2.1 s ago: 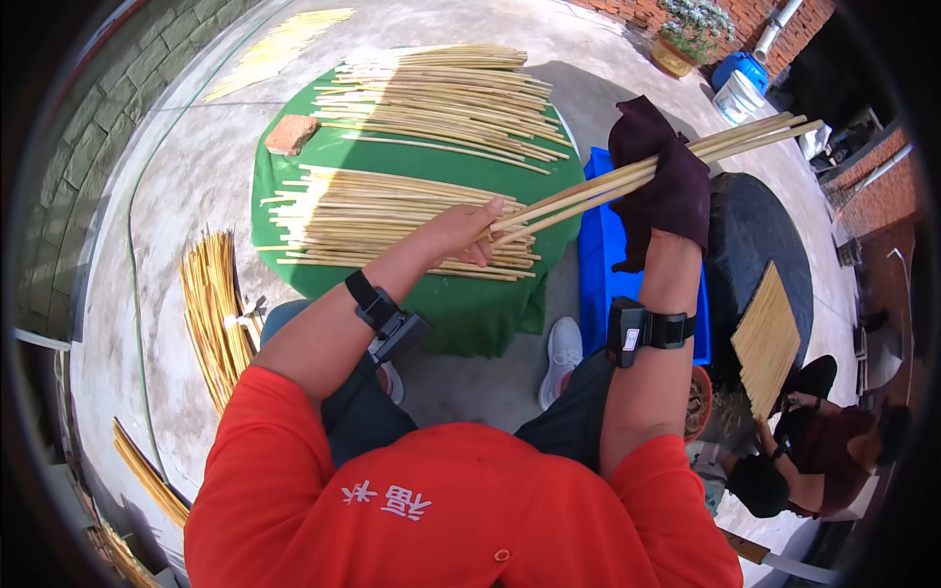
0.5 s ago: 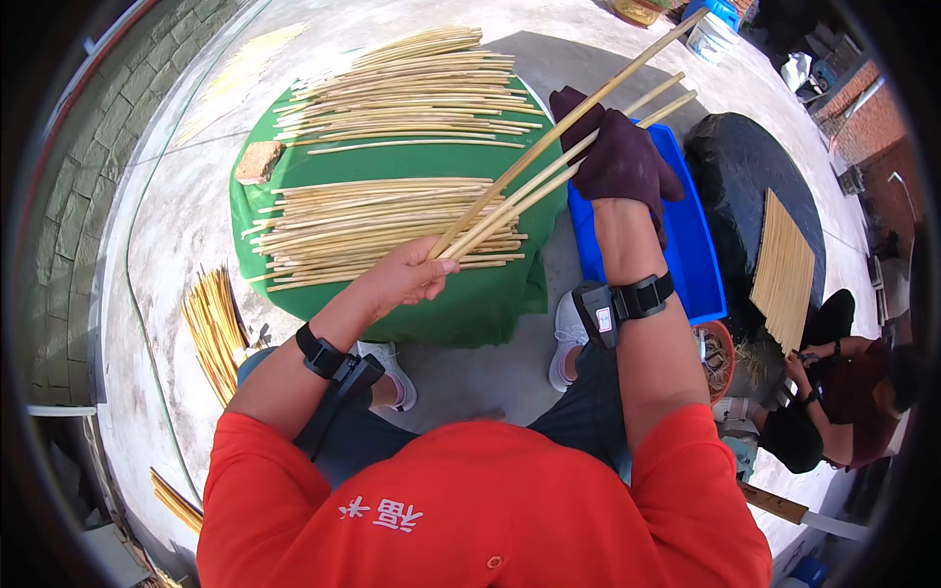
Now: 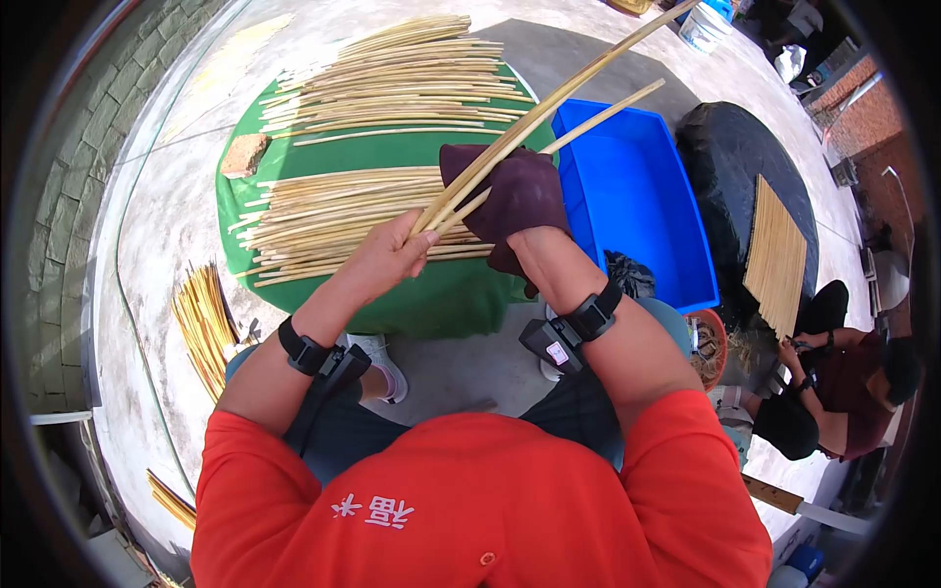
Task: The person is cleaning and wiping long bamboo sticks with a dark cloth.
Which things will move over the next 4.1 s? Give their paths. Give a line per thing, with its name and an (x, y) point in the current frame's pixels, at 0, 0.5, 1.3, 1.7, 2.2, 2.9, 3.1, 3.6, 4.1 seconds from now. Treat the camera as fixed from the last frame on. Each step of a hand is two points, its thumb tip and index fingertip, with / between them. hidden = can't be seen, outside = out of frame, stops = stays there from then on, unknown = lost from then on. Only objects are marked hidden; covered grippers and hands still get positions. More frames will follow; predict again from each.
dark purple cloth: (509, 196) (583, 180) (669, 136) (698, 154) (486, 214) (549, 176) (611, 150) (495, 224) (638, 140)
small bunch of bamboo sticks: (522, 147) (529, 161) (526, 172) (496, 164) (519, 146) (515, 178) (534, 176) (512, 169) (481, 163)
left hand: (435, 229)/(432, 241) (418, 252)/(410, 261) (395, 262)/(392, 272) (370, 247)/(368, 256) (449, 235)/(436, 223) (452, 255)/(451, 269) (441, 266)/(438, 275) (449, 240)/(451, 244) (357, 227)/(360, 228)
right hand: (478, 184)/(479, 167) (550, 143)/(543, 137) (654, 110)/(647, 115) (689, 106)/(697, 117) (464, 217)/(466, 197) (542, 141)/(547, 146) (579, 140)/(596, 134) (455, 224)/(462, 196) (619, 129)/(635, 129)

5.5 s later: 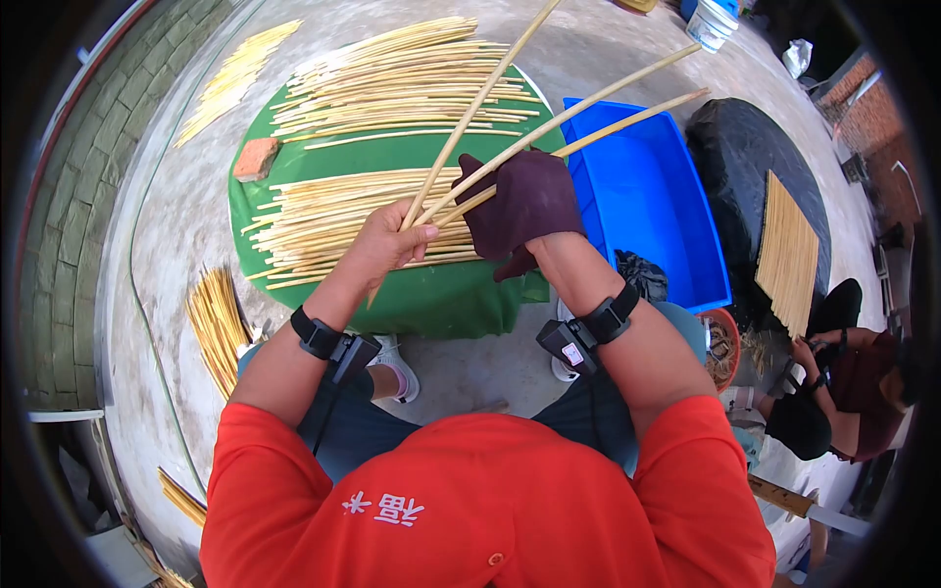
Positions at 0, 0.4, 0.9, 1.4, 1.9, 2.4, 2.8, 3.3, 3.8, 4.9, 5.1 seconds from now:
dark purple cloth: (525, 203) (661, 146) (507, 196) (498, 217) (478, 259) (467, 265) (476, 270) (506, 273) (532, 194) (534, 248) (569, 200)
small bunch of bamboo sticks: (507, 159) (478, 152) (486, 154) (471, 156) (391, 189) (397, 201) (389, 212) (341, 207) (357, 193) (329, 158) (405, 148)
left hand: (433, 223)/(431, 223) (382, 227)/(380, 225) (456, 211)/(458, 226) (459, 249)/(459, 245) (374, 148)/(390, 146) (390, 150)/(409, 139) (343, 134)/(360, 137) (252, 152)/(265, 151) (286, 150)/(300, 149) (307, 116)/(325, 122) (411, 134)/(417, 145)
right hand: (485, 184)/(490, 175) (655, 118)/(655, 126) (467, 198)/(457, 168) (451, 203)/(458, 206) (429, 260)/(444, 271) (411, 288)/(432, 274) (427, 288)/(435, 283) (486, 296)/(485, 281) (489, 184)/(493, 182) (503, 261)/(500, 254) (534, 210)/(531, 198)

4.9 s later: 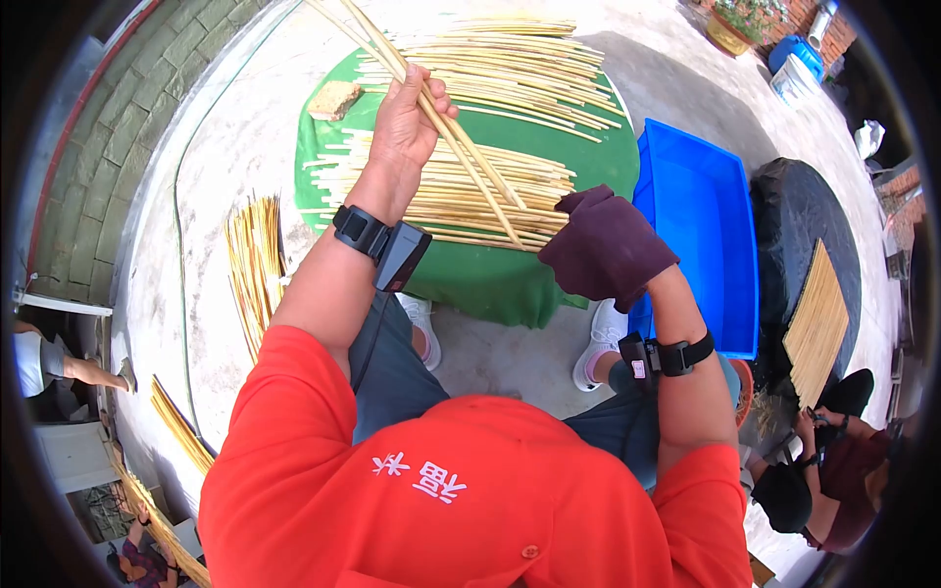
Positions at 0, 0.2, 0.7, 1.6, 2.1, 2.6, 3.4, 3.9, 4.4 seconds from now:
dark purple cloth: (606, 247) (648, 211) (650, 208) (723, 194) (742, 196) (719, 192) (700, 185) (697, 189) (694, 192)
small bunch of bamboo sticks: (429, 109) (509, 119) (652, 163) (610, 183) (467, 158) (447, 161) hidden hidden hidden
left hand: (418, 63)/(434, 74) (520, 108)/(521, 120) (604, 211)/(607, 213) (509, 202)/(509, 208) (416, 170)/(414, 164) (394, 163)/(400, 149) (412, 170)/(422, 159) (415, 170)/(422, 164) (424, 179)/(428, 168)
right hand: (575, 252)/(572, 244) (614, 211)/(614, 200) (606, 213)/(628, 198) (728, 148)/(725, 144) (747, 157)/(746, 156) (720, 156)/(719, 152) (692, 149)/(694, 151) (694, 153)/(689, 151) (687, 158)/(685, 156)

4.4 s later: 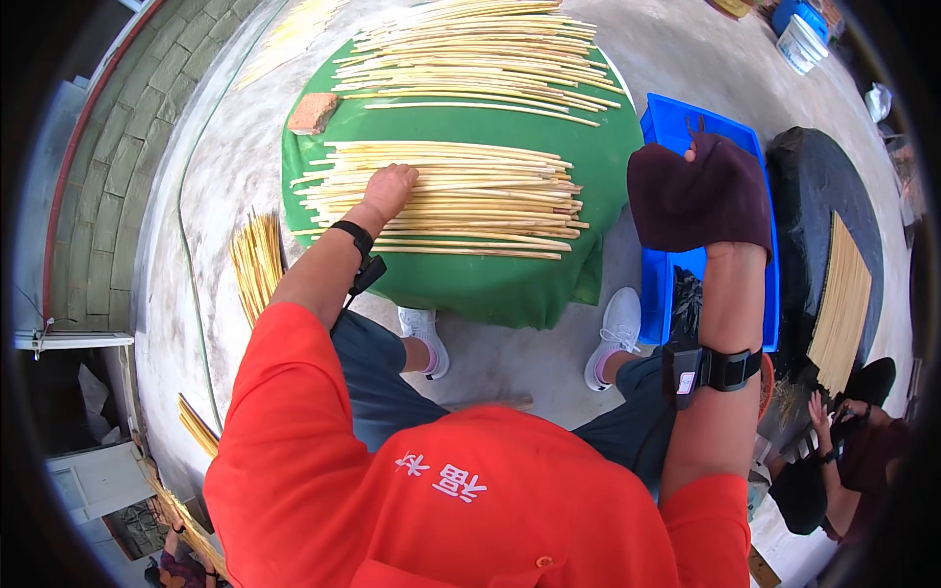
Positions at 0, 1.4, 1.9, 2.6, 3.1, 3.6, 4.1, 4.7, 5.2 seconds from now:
dark purple cloth: (700, 196) (645, 170) (662, 185) (660, 208) (720, 180) (599, 210) (715, 171) (557, 239) (754, 183)
small bunch of bamboo sticks: hidden (469, 106) (486, 104) (665, 130) (680, 185) (612, 148) (633, 213) (596, 170) (647, 211)
left hand: (407, 190)/(410, 178) (456, 101)/(465, 90) (472, 99)/(475, 96) (646, 168)/(649, 187) (581, 275)/(586, 279) (549, 239)/(545, 260) (525, 299)/(517, 309) (525, 238)/(523, 228) (498, 266)/(486, 254)
right hand: (690, 154)/(688, 152) (612, 157)/(631, 153) (629, 169)/(645, 169) (602, 155)/(606, 139) (724, 115)/(692, 107) (560, 175)/(555, 156) (720, 108)/(710, 107) (544, 193)/(537, 190) (780, 139)/(781, 144)

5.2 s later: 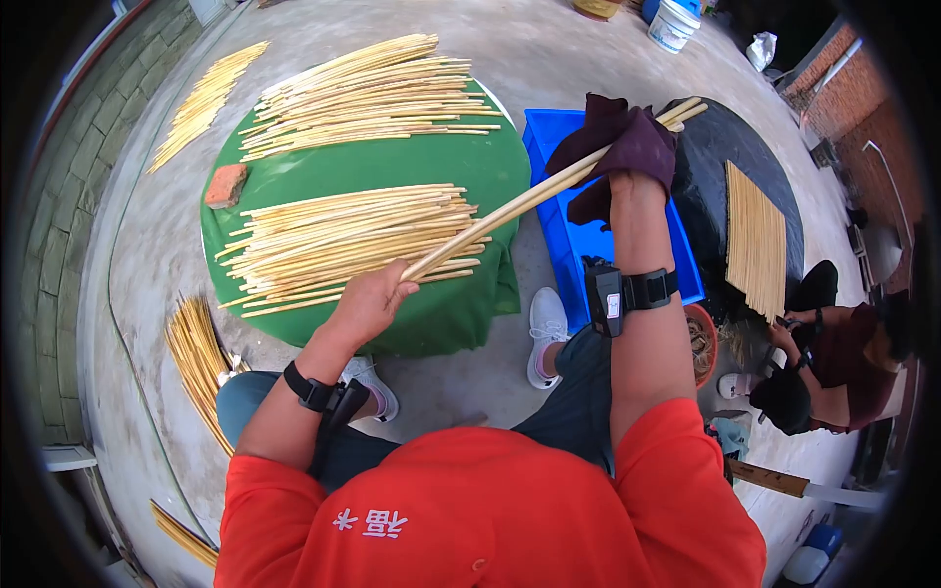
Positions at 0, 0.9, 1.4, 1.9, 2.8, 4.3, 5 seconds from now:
dark purple cloth: (620, 150) (479, 238) (565, 165) (598, 163) (493, 220) (508, 226) (678, 171)
small bunch of bamboo sticks: (529, 198) (490, 170) (517, 189) (519, 197) (419, 172) (535, 178) (549, 245)
left hand: (416, 280)/(403, 274) (425, 254)/(432, 281) (429, 280)/(430, 301) (423, 283)/(410, 300) (414, 230)/(418, 238) (494, 267)/(490, 268) (452, 317)/(443, 328)
right hand: (634, 106)/(637, 110) (436, 224)/(429, 201) (554, 123)/(537, 119) (584, 124)/(578, 124) (450, 205)/(442, 204) (495, 181)/(493, 179) (688, 115)/(688, 131)

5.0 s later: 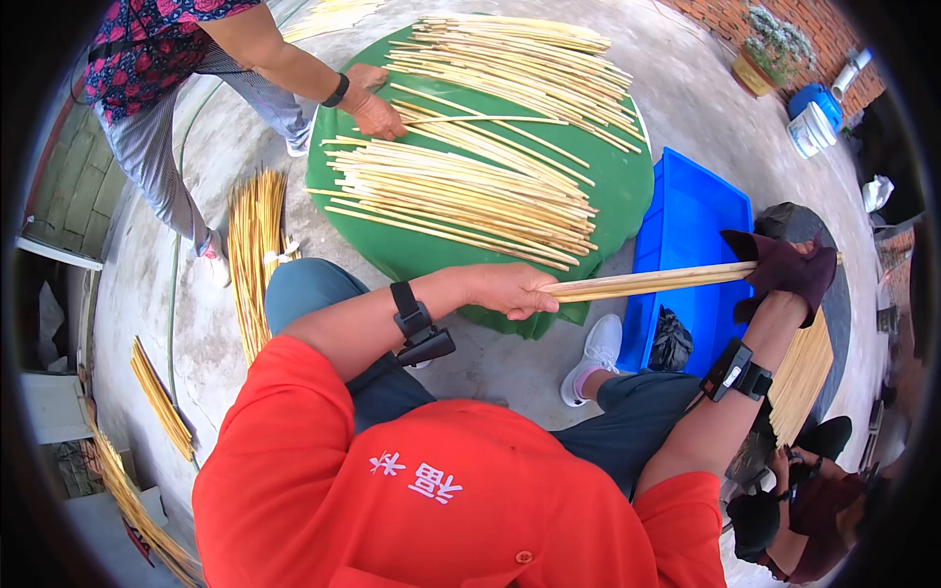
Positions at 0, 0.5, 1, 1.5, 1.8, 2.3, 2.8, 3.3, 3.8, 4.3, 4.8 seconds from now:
dark purple cloth: (787, 270) (753, 231) (710, 249) (706, 273) (658, 286) (708, 266) (751, 250) (651, 229) (701, 232) (780, 243) (743, 240)
small bunch of bamboo sticks: (669, 279) (703, 227) (751, 223) (538, 145) (588, 248) (545, 222) (518, 120) (600, 171) (645, 242) (620, 213) (543, 118)
left hand: (560, 302)/(542, 308) (584, 277)/(563, 290) (611, 296)/(606, 287) (618, 313)/(645, 300) (575, 265)/(588, 240) (502, 221)/(494, 210) (482, 178)/(488, 182) (563, 222)/(570, 226) (582, 290)/(580, 294) (556, 273)/(556, 276) (503, 158)/(508, 156)
right hand: (814, 228)/(809, 241) (785, 193)/(761, 194) (713, 210)/(717, 206) (670, 245)/(675, 233) (607, 267)/(601, 255) (679, 242)/(675, 241) (769, 223)/(771, 215) (630, 201)/(622, 200) (742, 199)/(737, 187) (770, 217)/(780, 216) (757, 205)/(761, 194)

